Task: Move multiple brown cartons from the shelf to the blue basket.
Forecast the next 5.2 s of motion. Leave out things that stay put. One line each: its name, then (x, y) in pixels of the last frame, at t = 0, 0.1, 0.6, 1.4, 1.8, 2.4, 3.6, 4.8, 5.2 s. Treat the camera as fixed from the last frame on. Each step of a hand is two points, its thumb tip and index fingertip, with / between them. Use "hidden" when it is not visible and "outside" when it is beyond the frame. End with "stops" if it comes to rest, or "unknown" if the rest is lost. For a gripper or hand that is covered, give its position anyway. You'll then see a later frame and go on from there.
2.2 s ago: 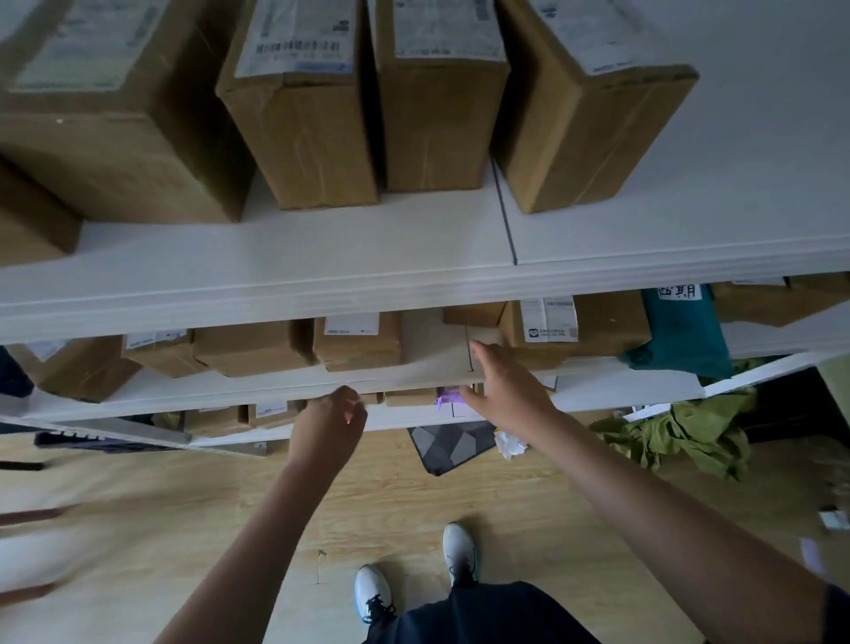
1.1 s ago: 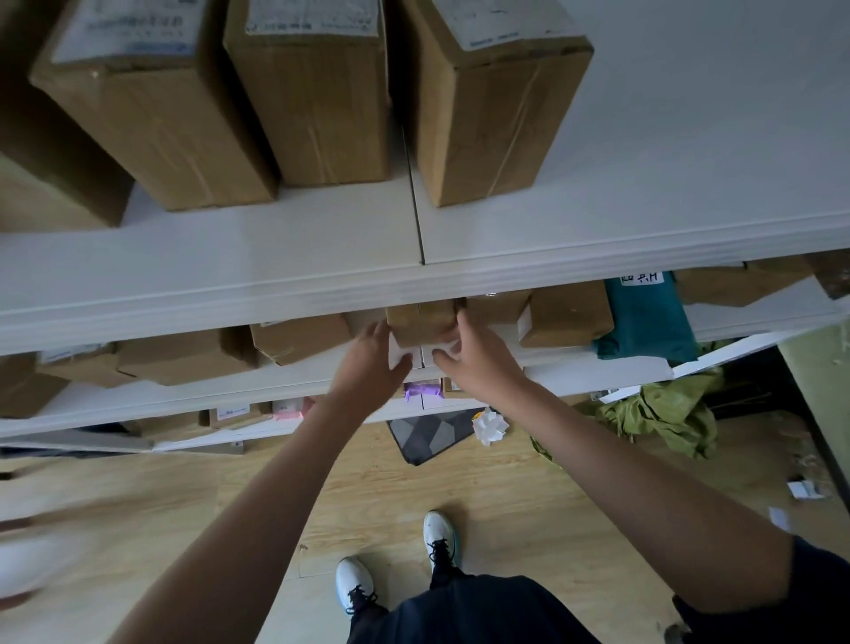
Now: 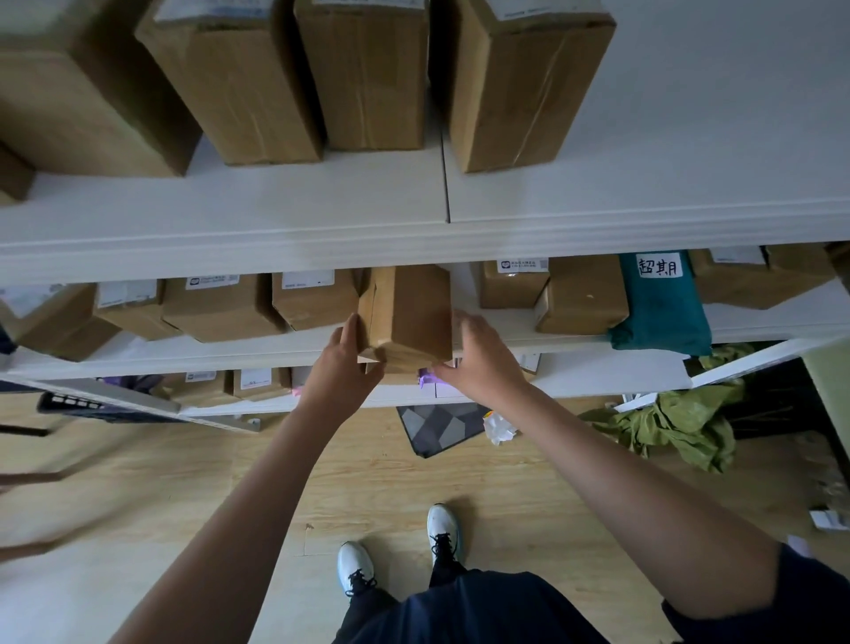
brown carton with handwritten label: (406, 316) (412, 316) (409, 317) (405, 304) (406, 316) (409, 311) (2, 567) outside outside
left hand: (387, 359)/(354, 313) (389, 360)/(364, 319) (398, 361)/(372, 315) (397, 361)/(386, 326) (395, 363)/(367, 314) (400, 352)/(380, 302) outside outside outside
right hand: (431, 363)/(454, 312) (435, 370)/(458, 336) (449, 370)/(458, 332) (392, 361)/(386, 321) (407, 343)/(416, 295) (422, 344)/(438, 292) (71, 622)/(65, 536) outside outside

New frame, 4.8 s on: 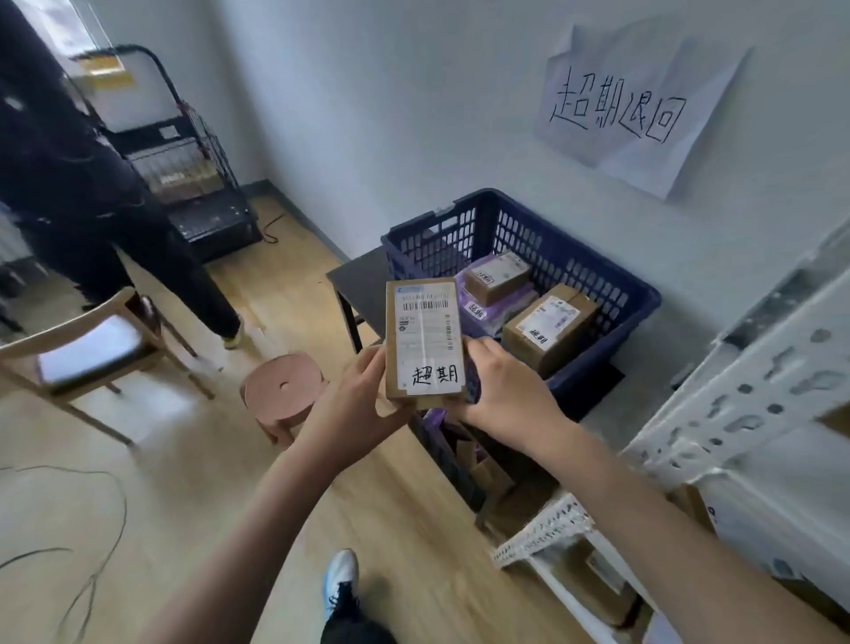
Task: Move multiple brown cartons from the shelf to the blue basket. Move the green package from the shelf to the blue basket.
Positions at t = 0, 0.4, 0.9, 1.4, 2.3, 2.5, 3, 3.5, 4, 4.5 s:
brown carton with handwritten label: (425, 340) (451, 242) (516, 262) (531, 273) (535, 290) (535, 289) (531, 293) (531, 293) (531, 293) hidden
left hand: (416, 403)/(403, 334) (427, 281)/(435, 231) (486, 280)/(504, 257) (498, 284)/(519, 262) (503, 302)/(515, 281) (500, 301)/(512, 280) (477, 272)/(488, 258) (463, 308)/(483, 296) (486, 566)/(532, 541) outside
right hand: (440, 395)/(452, 340) (436, 280)/(464, 249) (495, 285)/(522, 273) (505, 291)/(529, 287) (516, 312)/(546, 303) (513, 312)/(544, 304) (503, 304)/(533, 300) (489, 343)/(523, 340) outside outside

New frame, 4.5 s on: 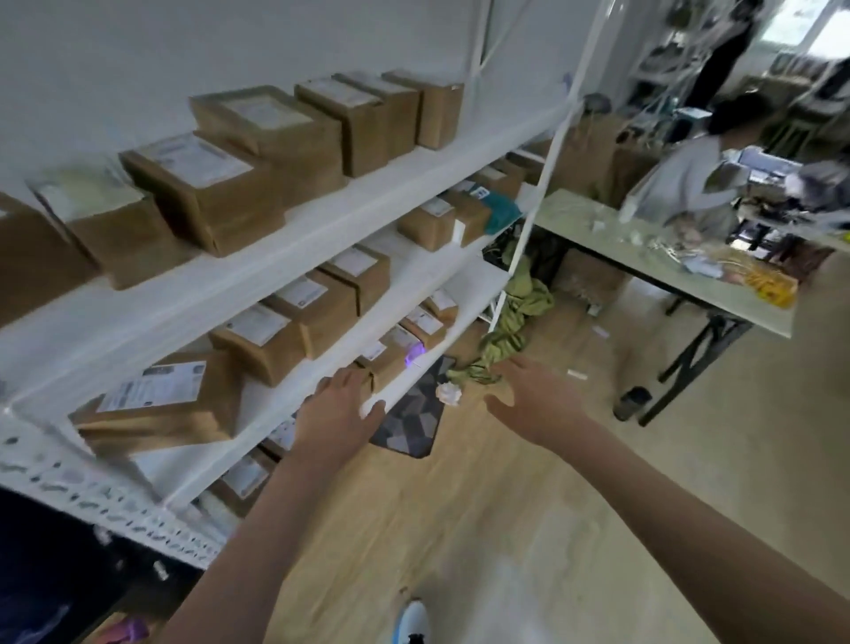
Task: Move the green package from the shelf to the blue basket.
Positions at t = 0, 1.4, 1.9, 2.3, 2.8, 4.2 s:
small brown carton with printed label: (428, 222) (448, 224) (451, 223) (485, 222) (480, 220) (420, 251)
left hand: (383, 401)/(367, 380) (446, 237)/(421, 232) (460, 231)/(439, 230) (508, 245)/(484, 234) (503, 241)/(480, 231) (430, 254)/(407, 251)
right hand: (485, 394)/(489, 369) (458, 222)/(456, 210) (467, 229)/(450, 207) (515, 235)/(496, 210) (510, 230)/(492, 210) (445, 241)/(426, 224)

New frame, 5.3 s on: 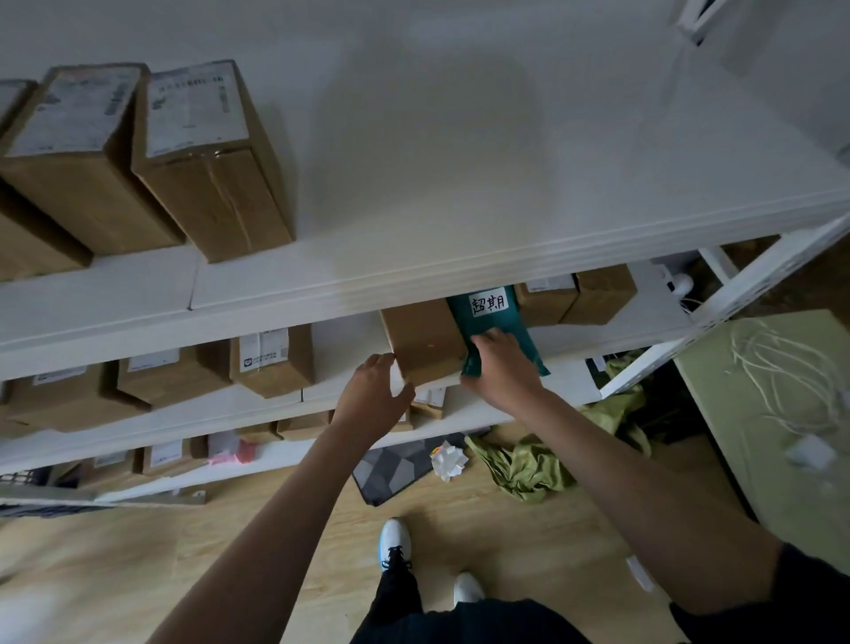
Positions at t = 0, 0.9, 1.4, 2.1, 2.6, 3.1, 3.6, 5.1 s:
brown carton with printed label: (425, 340) (395, 344) (372, 349) (378, 347) (358, 352) (413, 343) (361, 348) (404, 413)
left hand: (412, 381)/(394, 353) (389, 391)/(371, 373) (363, 384)/(348, 350) (381, 386)/(357, 350) (349, 386)/(324, 345) (408, 380)/(392, 358) (359, 401)/(346, 367) (413, 473)/(382, 412)
right hand: (461, 375)/(471, 344) (408, 380)/(412, 342) (388, 377)/(403, 324) (394, 381)/(404, 332) (387, 383)/(402, 334) (433, 373)/(449, 331) (353, 394)/(352, 367) (430, 467)/(432, 398)

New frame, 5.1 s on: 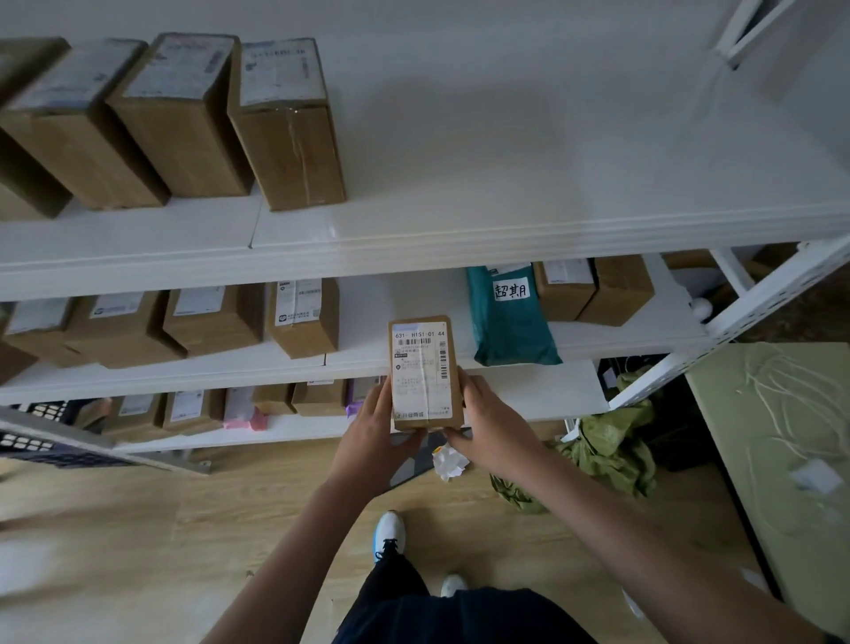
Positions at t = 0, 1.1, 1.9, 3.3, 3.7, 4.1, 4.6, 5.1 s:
brown carton with printed label: (424, 373) (365, 316) stops
green plastic mailer package: (511, 316) (511, 316) (511, 316) (499, 339) (491, 339) (465, 357) (208, 521) outside
left hand: (426, 431)/(403, 373) (354, 335)/(344, 309) (465, 364)/(453, 334) (518, 409)/(477, 347) (519, 415)/(469, 343) (502, 460)/(447, 366) outside/(218, 546) outside
right hand: (442, 428)/(450, 364) (377, 331)/(388, 294) (546, 342)/(562, 318) (512, 403)/(514, 334) (501, 419)/(503, 334) (475, 464)/(480, 351) outside/(250, 500) outside

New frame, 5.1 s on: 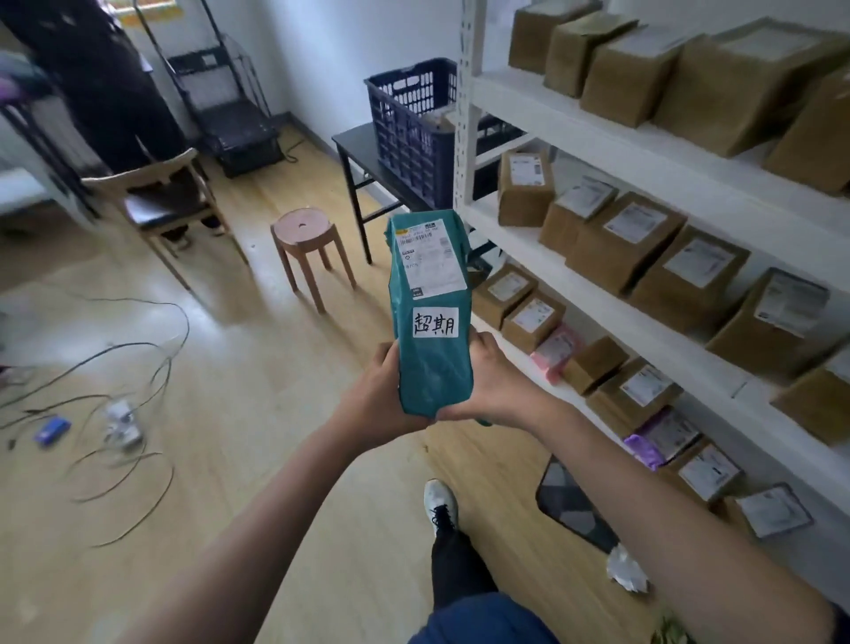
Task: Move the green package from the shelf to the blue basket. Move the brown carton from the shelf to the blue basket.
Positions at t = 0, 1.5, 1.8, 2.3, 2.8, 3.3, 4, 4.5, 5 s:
green plastic mailer package: (432, 313) (361, 58) (398, 52) (430, 85) (429, 107) (422, 104) (429, 100) (429, 100) hidden
left hand: (447, 418)/(420, 329) (341, 87)/(344, 59) (374, 74)/(382, 51) (393, 91)/(411, 89) (394, 99)/(410, 106) (401, 81)/(416, 75) (388, 78)/(404, 70) (389, 129)/(415, 120) (464, 229)/(493, 227)
right hand: (429, 418)/(447, 321) (334, 84)/(364, 55) (367, 69)/(400, 49) (389, 82)/(425, 80) (398, 99)/(419, 102) (407, 89)/(432, 84) (394, 86)/(416, 79) (395, 136)/(424, 134) (467, 259)/(498, 267)

